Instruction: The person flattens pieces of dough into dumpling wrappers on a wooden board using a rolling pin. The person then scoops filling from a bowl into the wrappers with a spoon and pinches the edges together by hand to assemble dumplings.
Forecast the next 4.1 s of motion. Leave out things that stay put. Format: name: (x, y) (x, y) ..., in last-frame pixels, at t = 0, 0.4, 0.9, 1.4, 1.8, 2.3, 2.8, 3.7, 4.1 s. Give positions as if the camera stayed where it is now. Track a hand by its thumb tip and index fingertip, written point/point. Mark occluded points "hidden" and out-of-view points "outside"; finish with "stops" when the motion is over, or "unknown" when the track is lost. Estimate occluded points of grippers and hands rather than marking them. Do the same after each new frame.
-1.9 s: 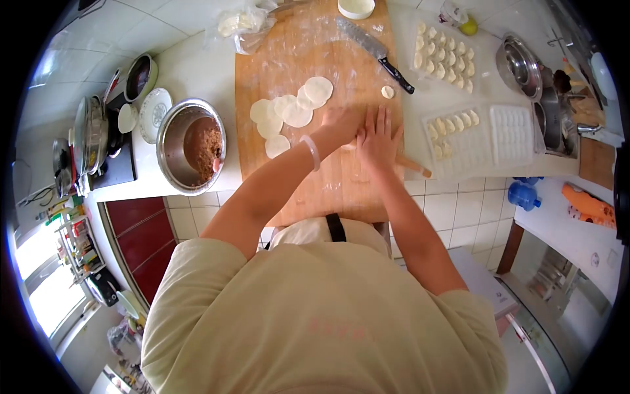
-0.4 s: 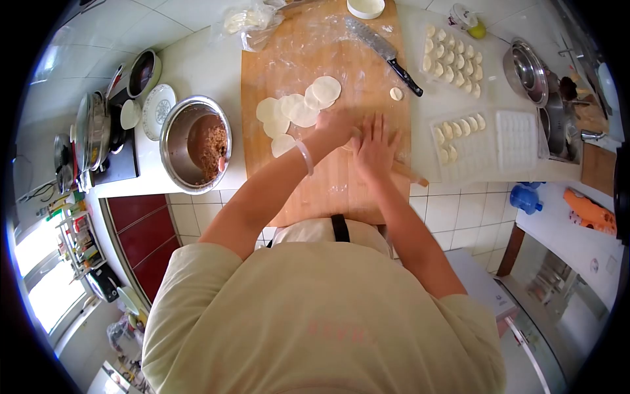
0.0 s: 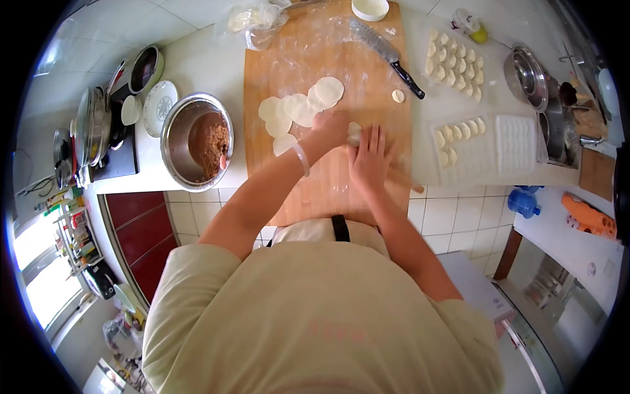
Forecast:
wooden rolling pin: (380, 168) (380, 174) (386, 171) (381, 180) (382, 172) (394, 175) (396, 175) (385, 179) (380, 180)
round dumpling wrapper: (352, 133) (352, 89) (367, 94) (355, 137) (351, 133) (335, 97) stops
small piece of dumpling dough: (398, 96) (398, 96) (398, 96) (398, 96) (398, 96) (381, 130) (369, 147) (361, 145) (359, 143)
left hand: (345, 132)/(345, 126) (348, 80)/(347, 79) (364, 85)/(366, 80) (346, 133)/(348, 129) (343, 126)/(346, 118) (383, 122)/(385, 117) (375, 143)/(376, 135) (355, 137)/(355, 131) (355, 135)/(352, 128)
right hand: (354, 147)/(371, 127) (357, 171)/(368, 150) (365, 170)/(377, 150) (354, 180)/(371, 159) (357, 167)/(373, 146) (374, 175)/(385, 161) (372, 164)/(385, 146) (365, 160)/(379, 143) (360, 170)/(377, 153)

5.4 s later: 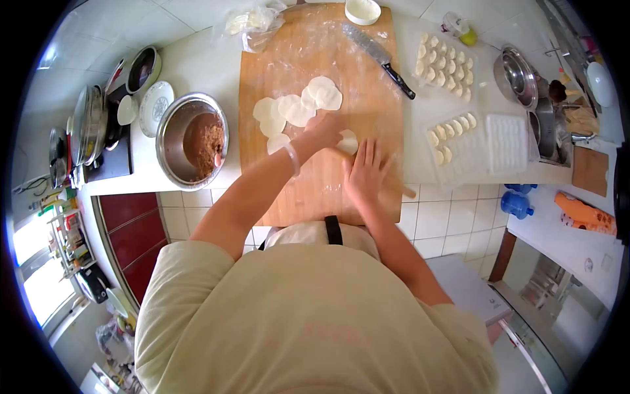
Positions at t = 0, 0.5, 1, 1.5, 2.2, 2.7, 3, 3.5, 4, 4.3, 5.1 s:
wooden rolling pin: (371, 171) (374, 166) (372, 169) (363, 185) (361, 170) (359, 159) (358, 152) stops
small piece of dumpling dough: (346, 142) (347, 139) (347, 141) (335, 148) (207, 183) (158, 181) (171, 165) (161, 177) (163, 189) (164, 190) (161, 195)
pink-handled metal spoon: (218, 157) (218, 157) (218, 157) (218, 157) (218, 157) (218, 157) (218, 157) (218, 157) (199, 149) (199, 142) (210, 159)
left hand: (339, 133)/(341, 131) (338, 134)/(339, 128) (333, 138)/(336, 133) (331, 148)/(331, 139) (193, 175)/(211, 158) (149, 180)/(158, 166) (160, 162)/(173, 149) (153, 175)/(160, 160) (155, 188)/(161, 176) (156, 190)/(160, 177) (152, 195)/(158, 182)
right hand: (350, 159)/(366, 141) (350, 145)/(367, 125) (349, 149)/(365, 128) (349, 186)/(355, 167) (307, 132)/(314, 131) (306, 108)/(312, 109) (377, 79)/(379, 84) (293, 71)/(297, 47) (185, 149)/(198, 146) (188, 145)/(201, 140) (202, 155)/(207, 158)

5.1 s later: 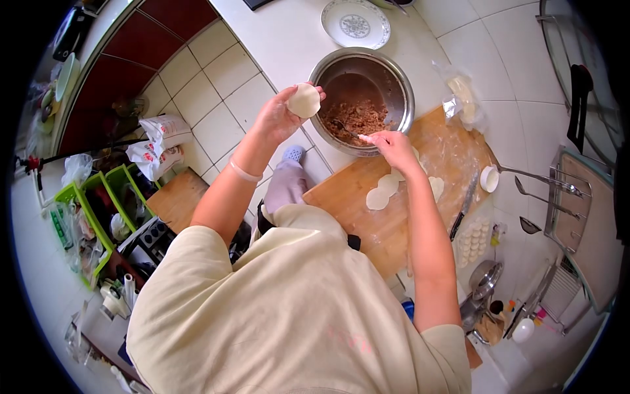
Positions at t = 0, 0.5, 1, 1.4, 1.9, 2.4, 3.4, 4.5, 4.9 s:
small piece of dumpling dough: (303, 100) (308, 96) (370, 117) (384, 124) (387, 135) (379, 137) (374, 149) (399, 198) (403, 205)
pink-handled metal spoon: (359, 136) (374, 134) (395, 142) (420, 152) (420, 160) (412, 170) hidden (384, 154) (384, 154)
left hand: (295, 86)/(312, 85) (294, 81)/(312, 78) (351, 94)/(375, 97) (363, 94)/(391, 103) (373, 96)/(404, 117) (369, 99)/(399, 122) (361, 119)/(391, 131) (405, 208)/(415, 189) (409, 218)/(424, 190)
right hand: (373, 137)/(367, 139) (391, 144)/(383, 146) (410, 157)/(400, 156) (431, 176)/(429, 166) (439, 185)/(436, 174) (436, 194)/(432, 184) (384, 172)/(390, 165) (408, 205)/(415, 201) (414, 207)/(420, 204)

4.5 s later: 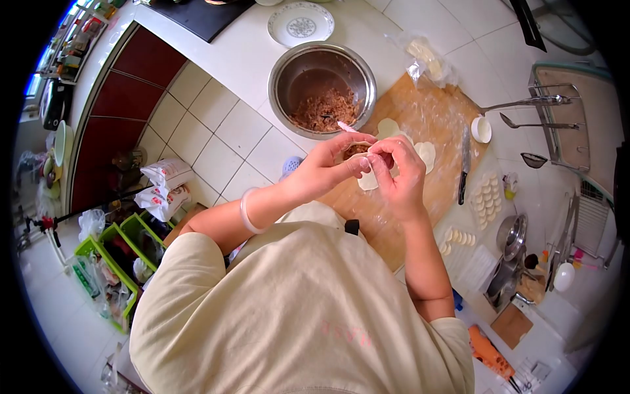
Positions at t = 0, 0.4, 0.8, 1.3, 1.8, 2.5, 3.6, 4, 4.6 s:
small piece of dumpling dough: (357, 153) (360, 157) (367, 154) (371, 156) (366, 159) (375, 161) (386, 156) (405, 155) (389, 161)
left hand: (364, 159)/(374, 142) (370, 166)/(378, 136) (364, 164)/(373, 143) (367, 161)/(374, 141) (371, 170)/(383, 132) (370, 172)/(382, 132) (379, 156)/(396, 147) (369, 140)/(375, 120) (390, 141)/(411, 140)
right hand: (369, 157)/(373, 150) (374, 156)/(378, 151) (383, 159)/(392, 152) (389, 163)/(399, 160) (378, 164)/(385, 153) (380, 161)/(386, 155) (400, 154)/(382, 129) (429, 145)/(398, 142) (403, 142)/(382, 133)

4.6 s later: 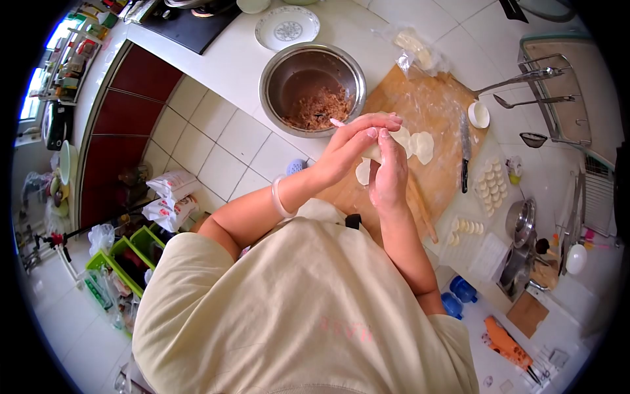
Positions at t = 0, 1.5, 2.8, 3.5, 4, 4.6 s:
small piece of dumpling dough: (375, 150) (423, 162) (455, 190) (443, 185) (460, 176) (456, 214)
left hand: (372, 129)/(395, 126) (409, 150)/(416, 137) (431, 190)/(435, 179) (429, 182)/(432, 179) (469, 139)/(471, 132) (490, 123)/(491, 123)
right hand: (386, 129)/(365, 122) (449, 155)/(410, 144) (446, 192)/(455, 188) (437, 186)/(438, 179) (457, 179)/(454, 173) (453, 218)/(451, 215)

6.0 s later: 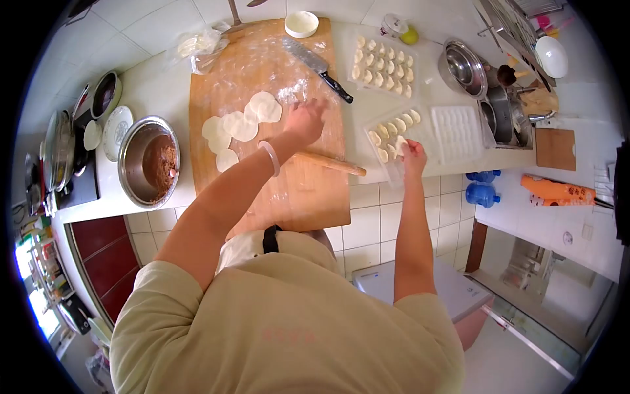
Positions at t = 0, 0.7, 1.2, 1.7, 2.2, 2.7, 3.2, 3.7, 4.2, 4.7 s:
round dumpling wrapper: (269, 110) (269, 110) (272, 109) (280, 99) (172, 160) (119, 180) (121, 186) (123, 190) (132, 185) (122, 175)
pink-handled metal spoon: (172, 172) (172, 172) (172, 172) (172, 172) (172, 172) (169, 170) (165, 166) (171, 166) (159, 159) (136, 170)
left hand: (324, 117)/(318, 107) (285, 191)/(287, 184) (252, 213)/(254, 203) (250, 167)/(249, 152) (157, 171)/(167, 150) (116, 185)/(116, 172) (113, 189)/(117, 178) (111, 192)/(115, 180) (118, 190)/(123, 176) (105, 185)/(110, 168)
right hand: (403, 144)/(405, 140) (311, 110)/(310, 102) (257, 101)/(257, 93) (278, 103)/(278, 98) (159, 155)/(160, 151) (157, 177)/(164, 171) (152, 171)/(159, 163) (158, 166)/(163, 164) (153, 163)/(155, 168) (131, 183)/(122, 178)

